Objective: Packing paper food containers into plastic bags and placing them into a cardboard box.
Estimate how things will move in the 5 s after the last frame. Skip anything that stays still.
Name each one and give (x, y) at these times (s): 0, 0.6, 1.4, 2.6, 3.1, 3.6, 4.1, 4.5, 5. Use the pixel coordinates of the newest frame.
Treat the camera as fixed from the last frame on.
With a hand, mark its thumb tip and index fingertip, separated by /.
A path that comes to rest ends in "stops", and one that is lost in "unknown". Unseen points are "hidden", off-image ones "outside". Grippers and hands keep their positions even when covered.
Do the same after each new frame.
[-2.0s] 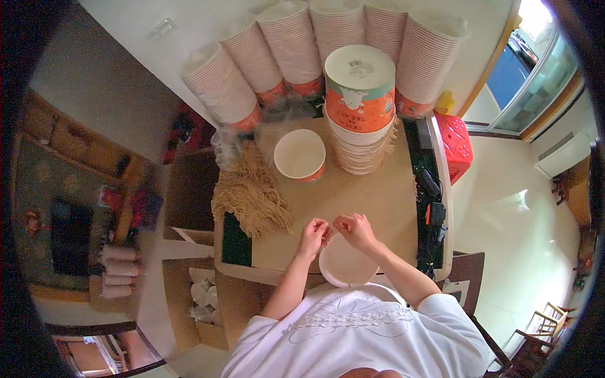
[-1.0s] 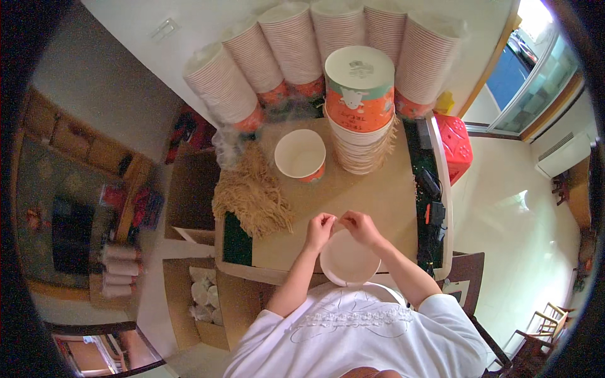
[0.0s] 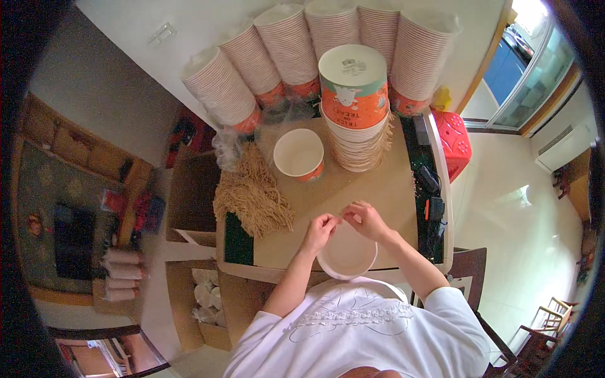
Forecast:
orange and green paper bucket: (347, 252) (345, 251) (346, 244) (331, 249) (335, 256) (336, 256) (338, 256) (343, 248) (376, 167)
piece of tan twine: (340, 219) (341, 220) (351, 221) (349, 226) (350, 229) (344, 226) hidden hidden hidden
left hand: (336, 220)/(339, 222) (338, 218)/(339, 221) (348, 228)/(346, 231) (341, 227)/(340, 230) (350, 236)/(350, 239) (331, 228)/(330, 230) (323, 236)/(322, 235) (342, 233)/(342, 225) (301, 224)/(300, 216)
right hand: (348, 217)/(346, 215) (347, 221)/(346, 219) (358, 219)/(358, 215) (356, 227)/(356, 227) (354, 230)/(352, 229) (357, 233)/(356, 232) (358, 237)/(352, 232) (370, 226)/(356, 200) (426, 169)/(432, 135)

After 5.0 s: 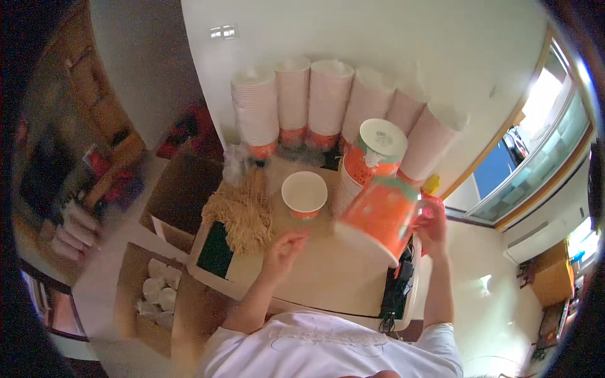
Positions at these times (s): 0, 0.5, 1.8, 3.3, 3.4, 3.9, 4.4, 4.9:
orange and green paper bucket: (380, 219) (413, 133) (395, 144) (390, 144) (389, 147) (384, 152) stops
left hand: (308, 247)/(309, 240) (282, 243)/(284, 242) (354, 146)/(353, 143) (352, 143)/(352, 144) (350, 146)/(350, 147) (351, 150)/(352, 150) (346, 153)/(349, 153) (351, 153)/(348, 153)
right hand: (417, 229)/(428, 206) (447, 155)/(446, 132) (424, 155)/(423, 132) (418, 141)/(421, 136) (413, 143)/(416, 137) (407, 157)/(408, 148) stops

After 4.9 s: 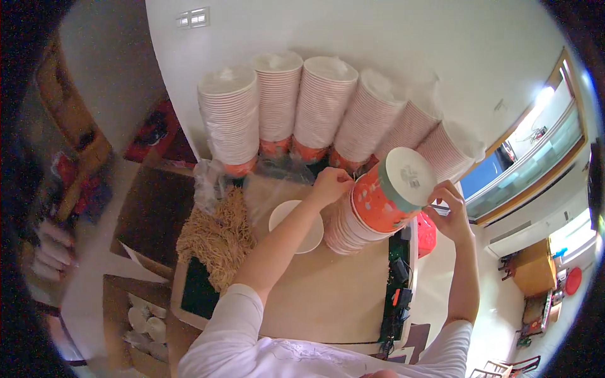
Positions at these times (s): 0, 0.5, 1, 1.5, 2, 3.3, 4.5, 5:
orange and green paper bucket: (393, 190) (395, 189) (384, 189) (376, 185) (385, 187) (391, 190) stops
orange and green paper bucket: (296, 227) (296, 227) (296, 227) (296, 227) (296, 227) (321, 299) (319, 305) (319, 305)
left hand: (352, 183)/(348, 181) (341, 181)/(338, 178) (342, 185)/(340, 187) (332, 180)/(328, 175) (341, 202)/(340, 195) (278, 303)/(277, 299) (280, 318)/(281, 317) (292, 323)/(285, 320)
right hand: (427, 208)/(435, 201) (440, 199)/(443, 190) (409, 218)/(406, 215) (400, 214)/(400, 211) (414, 211)/(414, 208) (344, 288)/(350, 274) (285, 314)/(278, 314) (297, 316)/(291, 319)

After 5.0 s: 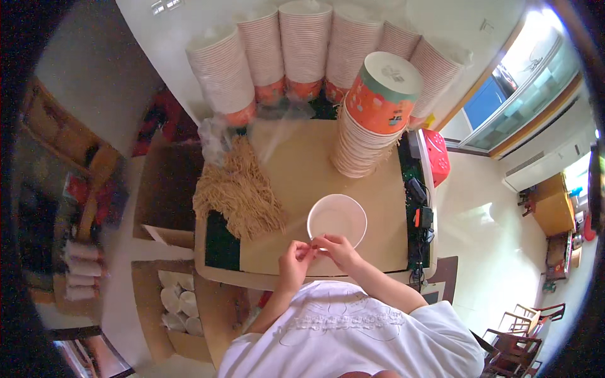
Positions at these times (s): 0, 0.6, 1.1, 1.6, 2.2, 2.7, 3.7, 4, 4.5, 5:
orange and green paper bucket: (337, 222) (337, 222) (337, 222) (338, 226) (347, 241) stops
piece of tan twine: (311, 249) (316, 248) (334, 250) (336, 240) (331, 235) (327, 234) (322, 228) stops
left hand: (314, 250)/(307, 248) (321, 255)/(317, 252) (331, 278)/(327, 278) (341, 198)/(340, 193) (323, 230)/(321, 222) (314, 224)/(315, 219) (315, 228)/(319, 223) (315, 229)/(320, 223) (316, 228)/(321, 223) (320, 227)/(322, 226)
right hand: (317, 240)/(312, 244) (319, 244)/(315, 248) (336, 219)/(333, 223) (347, 214)/(342, 218) (337, 233)/(334, 234) (333, 235)/(331, 233) (327, 229)/(324, 231) stops

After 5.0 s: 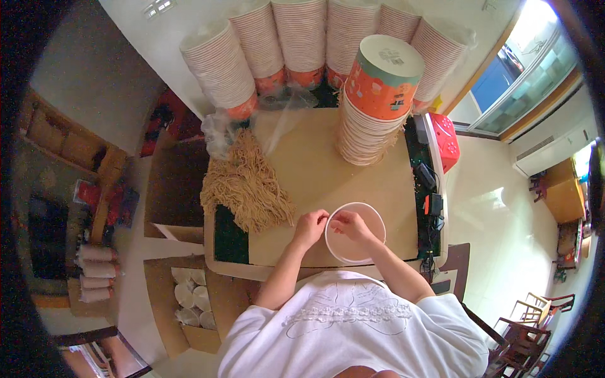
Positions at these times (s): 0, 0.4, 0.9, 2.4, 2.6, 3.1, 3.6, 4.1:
orange and green paper bucket: (355, 232) (355, 232) (361, 227) stops
left hand: (326, 218)/(327, 216) (323, 217)/(324, 212) (323, 218)/(325, 215) (321, 227)/(322, 216) (329, 228)/(329, 222) (321, 230)/(322, 225) (323, 229)/(323, 231) (331, 219)/(331, 223)
right hand: (333, 222)/(332, 223) (336, 220)/(334, 222) (337, 222)/(335, 224) (339, 221)/(340, 222) (340, 225)/(338, 224) (339, 225)/(339, 223) (349, 232)/(350, 230) (335, 230)/(333, 222)

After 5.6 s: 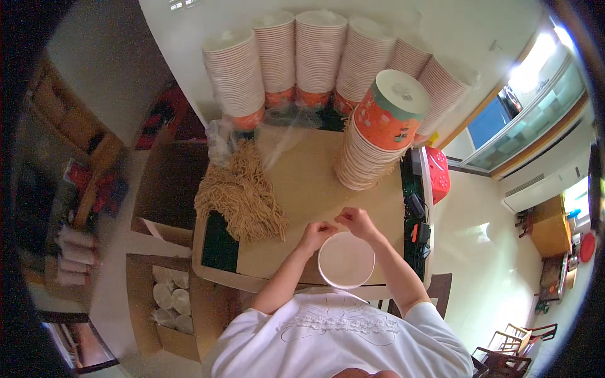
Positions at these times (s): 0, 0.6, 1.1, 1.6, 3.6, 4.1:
left hand: (336, 230)/(336, 231) (334, 229)/(334, 230) (327, 233)/(325, 233) stops

